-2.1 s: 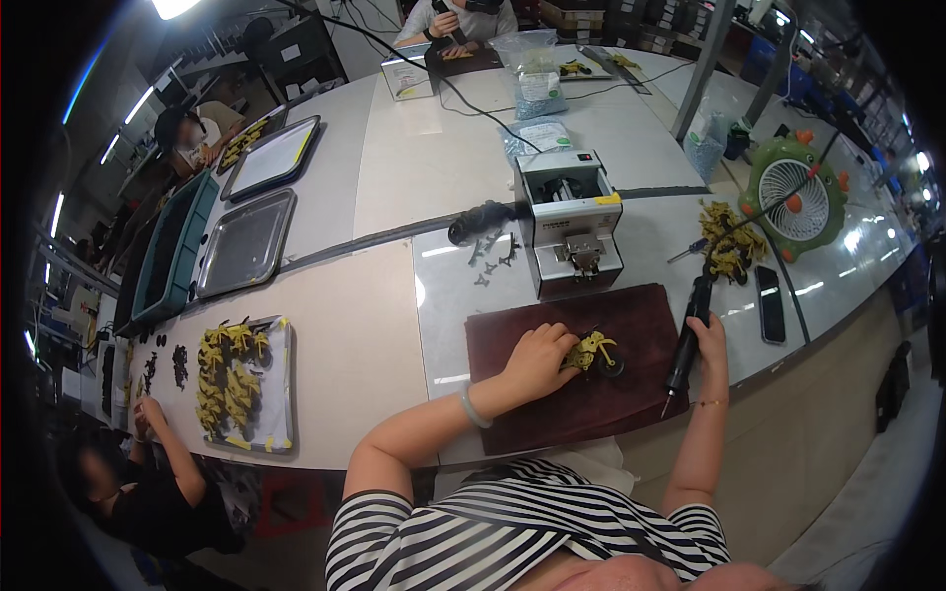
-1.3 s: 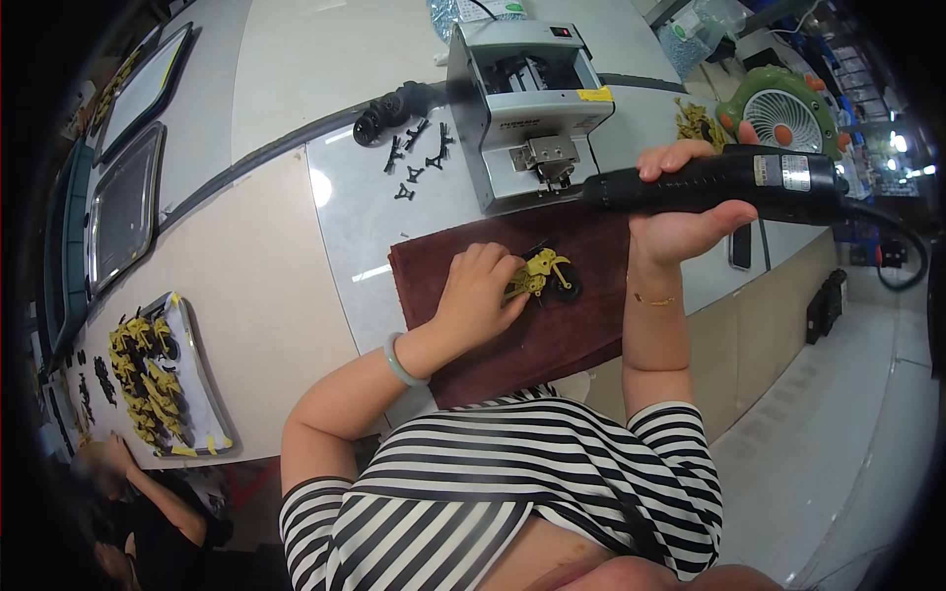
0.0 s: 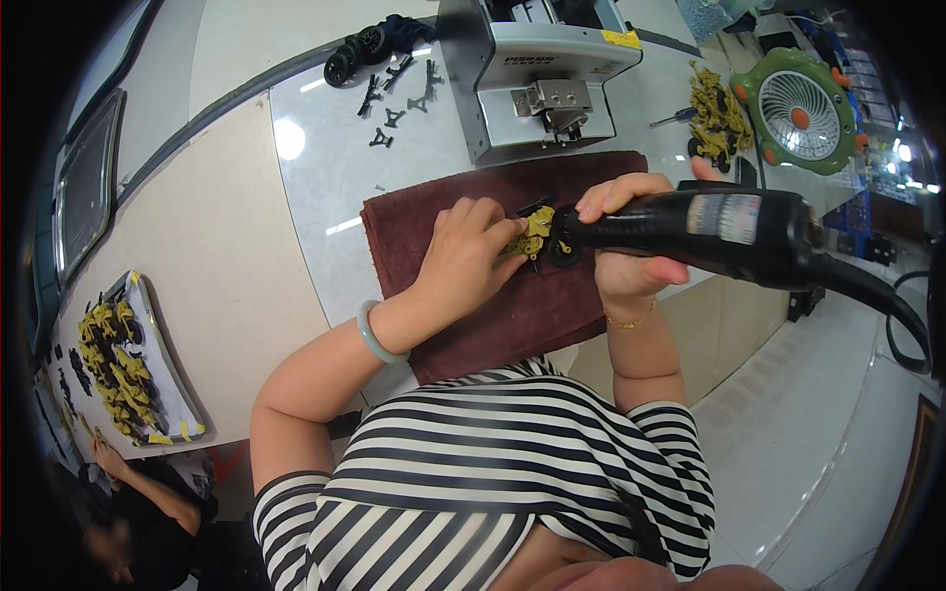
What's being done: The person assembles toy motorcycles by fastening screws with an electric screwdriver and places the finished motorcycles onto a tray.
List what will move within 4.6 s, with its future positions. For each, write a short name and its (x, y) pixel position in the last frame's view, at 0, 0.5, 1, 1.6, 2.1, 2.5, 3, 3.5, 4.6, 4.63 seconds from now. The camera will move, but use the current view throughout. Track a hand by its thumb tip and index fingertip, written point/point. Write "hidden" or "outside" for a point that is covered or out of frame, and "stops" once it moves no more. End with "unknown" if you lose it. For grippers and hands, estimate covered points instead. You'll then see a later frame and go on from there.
black electric screwdriver: (683, 229) (646, 203) (768, 167) (736, 103) (721, 101) (709, 256) (689, 273) (677, 270) (662, 271) (660, 270)
yellow toy motorcycle: (534, 235) (516, 250) (531, 228) (526, 231) (525, 229) (522, 228) (523, 230) stops
right hand: (689, 297)/(682, 147) (626, 272)/(615, 163) (791, 235)/(793, 111) (751, 157)/(708, 60) (747, 154)/(716, 39) (718, 318)/(710, 183) (692, 329)/(710, 200) (684, 334)/(688, 210) (688, 350)/(702, 190) (684, 349)/(697, 190)

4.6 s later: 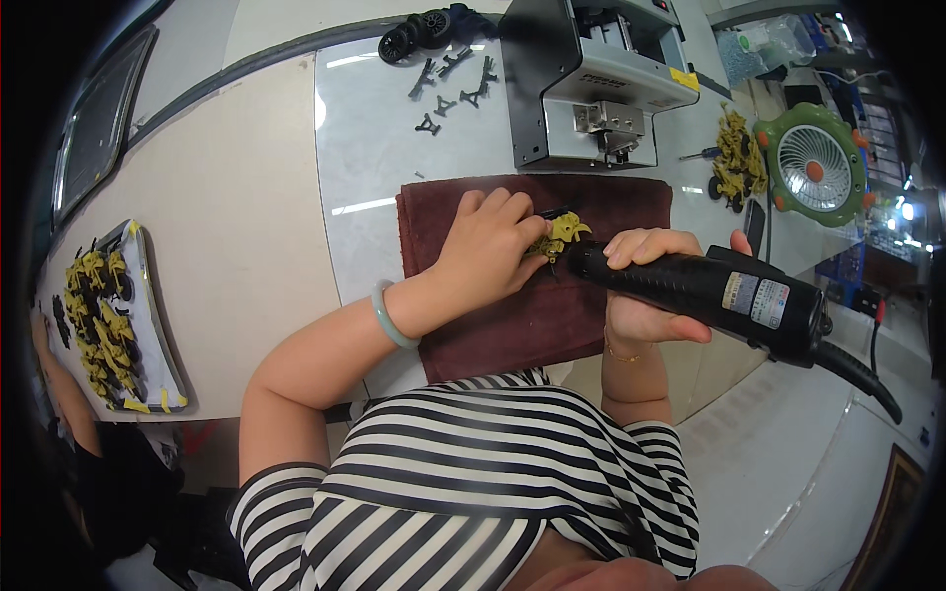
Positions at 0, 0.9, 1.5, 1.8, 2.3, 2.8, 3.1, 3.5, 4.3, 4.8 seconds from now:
black electric screwdriver: (692, 288) (774, 188) (655, 320) (627, 305) (627, 317) (753, 172) (660, 225) (635, 213) (708, 258) (656, 215)
yellow toy motorcycle: (557, 235) (557, 234) (551, 236) (553, 230) (555, 231) (553, 231) (527, 228) (520, 228) (516, 252) hidden
left hand: (535, 259)/(542, 231) (535, 256)/(541, 226) (504, 266)/(546, 224) (505, 259)/(547, 225) (503, 259)/(546, 223) (535, 278)/(555, 236) (539, 285)/(551, 250) (539, 288)/(550, 255) (483, 263)/(499, 239) (169, 423)/(157, 409)
right hand: (707, 361)/(730, 222) (820, 265)/(838, 159) (671, 404)/(724, 240) (628, 375)/(669, 227) (642, 394)/(683, 244) (797, 226)/(799, 122) (683, 311)/(698, 145) (637, 280)/(636, 138) (752, 276)/(735, 218) (695, 209)/(670, 184)

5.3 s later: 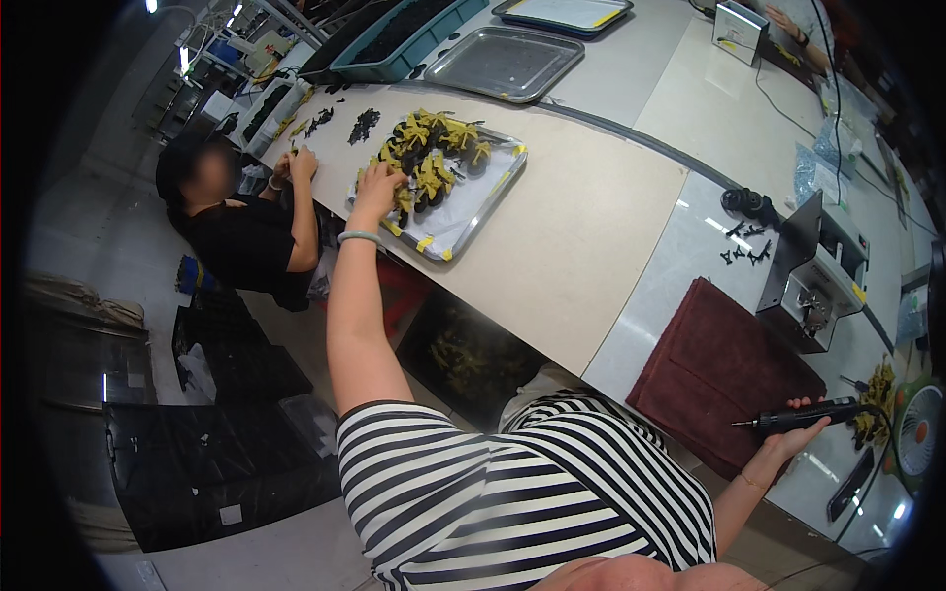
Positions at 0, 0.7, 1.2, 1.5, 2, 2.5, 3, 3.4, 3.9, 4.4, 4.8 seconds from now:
black electric screwdriver: (804, 417) (798, 417) (839, 420) (886, 342) (872, 330) (831, 369) (826, 357) (876, 332) (824, 426) (820, 418) (872, 338)
yellow toy motorcycle: (396, 194) (439, 187) (746, 370) stops
left hand: (390, 198)/(402, 181) (420, 194)/(420, 171) (735, 364)/(749, 344) (728, 384)/(745, 365) (731, 383)/(746, 363) unknown
right hand: (828, 419)/(821, 396) (825, 417)/(818, 394) (865, 432)/(869, 403) (893, 358)/(900, 324) (878, 348)/(892, 304) (827, 389)/(842, 339) (823, 378)/(836, 329) (880, 354)/(899, 310) (819, 462)/(852, 400) (810, 453)/(835, 391) (881, 365)/(906, 324)

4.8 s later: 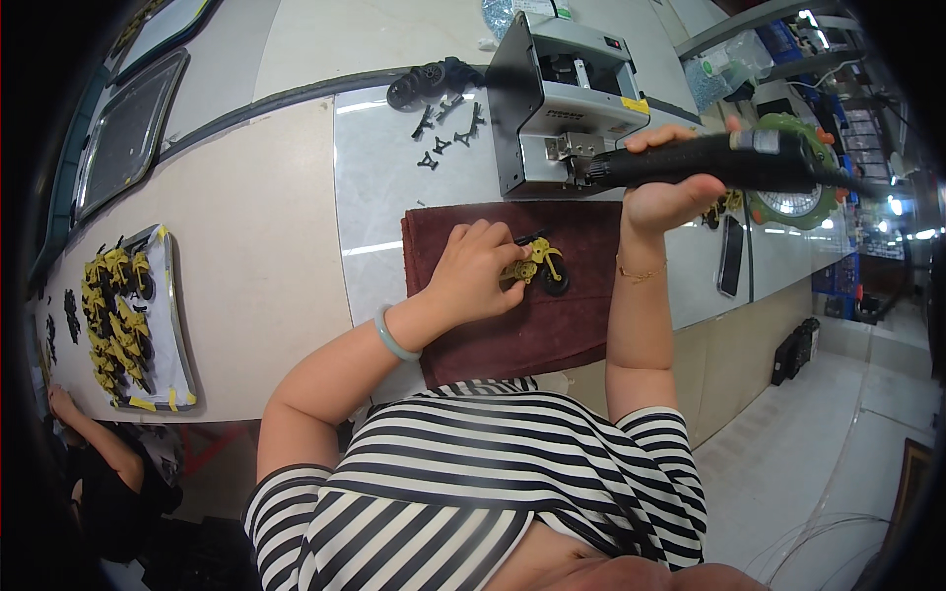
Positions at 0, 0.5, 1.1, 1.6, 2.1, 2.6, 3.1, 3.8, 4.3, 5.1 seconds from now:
black electric screwdriver: (692, 163) (646, 279) (604, 278) (747, 219) (684, 169) (590, 210) (608, 209) (675, 250) (602, 272) (706, 271)
yellow toy motorcycle: (534, 264) (529, 261) (507, 268) (551, 257) (539, 257) (514, 256) (518, 257) (535, 260) (526, 256) (534, 265)
left hand: (518, 281)/(525, 253) (510, 281)/(522, 254) (500, 284)/(510, 261) (526, 285)/(538, 256) (519, 305)/(534, 269) (523, 304)/(530, 279) (521, 306)/(531, 278) (510, 286)/(529, 250) (514, 282)/(524, 255) (513, 277)/(518, 252)
right hand: (731, 204)/(738, 121) (667, 331)/(664, 213) (597, 334)/(588, 225) (760, 277)/(779, 178) (718, 205)/(686, 113) (604, 255)/(580, 155) (632, 263)/(617, 147) (710, 299)/(692, 182) (602, 327)/(597, 210) (752, 302)/(737, 231)

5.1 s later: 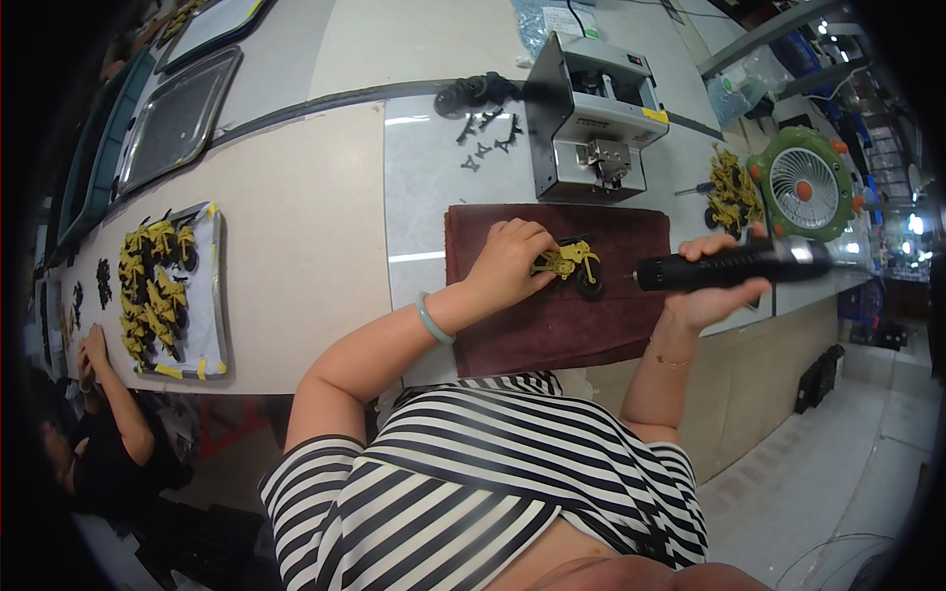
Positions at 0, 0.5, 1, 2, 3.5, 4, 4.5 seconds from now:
black electric screwdriver: (724, 267) (658, 240) (659, 242) (651, 240) (662, 201) (650, 200) (702, 154)
yellow toy motorcycle: (566, 263) (281, 418) hidden hidden hidden hidden hidden
yellow toy motorcycle: hidden hidden (148, 322) (563, 238) (567, 247) stops
left hand: (547, 273)/(553, 250) (268, 421)/(258, 387) (158, 341)/(157, 310) (551, 253)/(545, 223) (561, 258)/(562, 238) stops
right hand: (767, 295)/(752, 231) (684, 222)/(660, 210) (683, 226)/(661, 214) (673, 228)/(656, 214) (660, 232)/(650, 161) (663, 231)/(656, 158) (722, 184)/(718, 118)

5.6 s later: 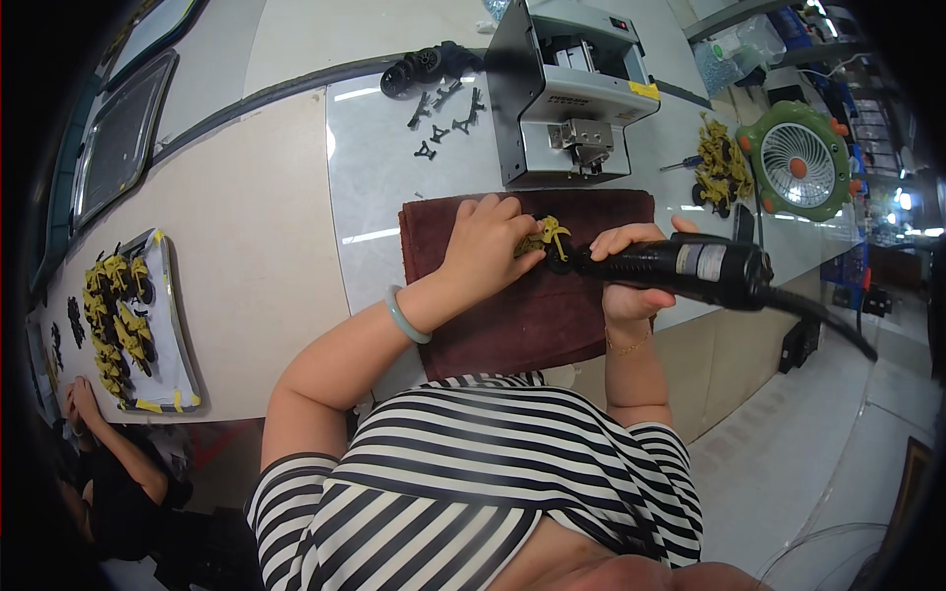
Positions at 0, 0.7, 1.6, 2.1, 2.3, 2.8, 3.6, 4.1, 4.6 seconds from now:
black electric screwdriver: (673, 266) (676, 215) (633, 252) (706, 149) (685, 222) (604, 275) (725, 169) (648, 211) (590, 190)
yellow toy motorcycle: (542, 239) (542, 237) (543, 234) (546, 237) (543, 239) (545, 230) (552, 234) (529, 235) (514, 236)
left hand: (536, 254)/(537, 229) (522, 252)/(536, 223) (520, 251)/(536, 228) (525, 263)/(534, 218) (516, 266)/(535, 222) (518, 257)/(538, 226) (533, 266)/(544, 233) (538, 277)/(542, 241) (538, 285)/(541, 259)
right hand: (675, 313)/(675, 208) (705, 262)/(686, 147) (639, 305)/(645, 183) (733, 191)/(745, 105) (717, 277)/(699, 149) (601, 336)/(610, 204) (752, 222)/(769, 128) (672, 267)/(653, 135) (594, 240)/(569, 139)

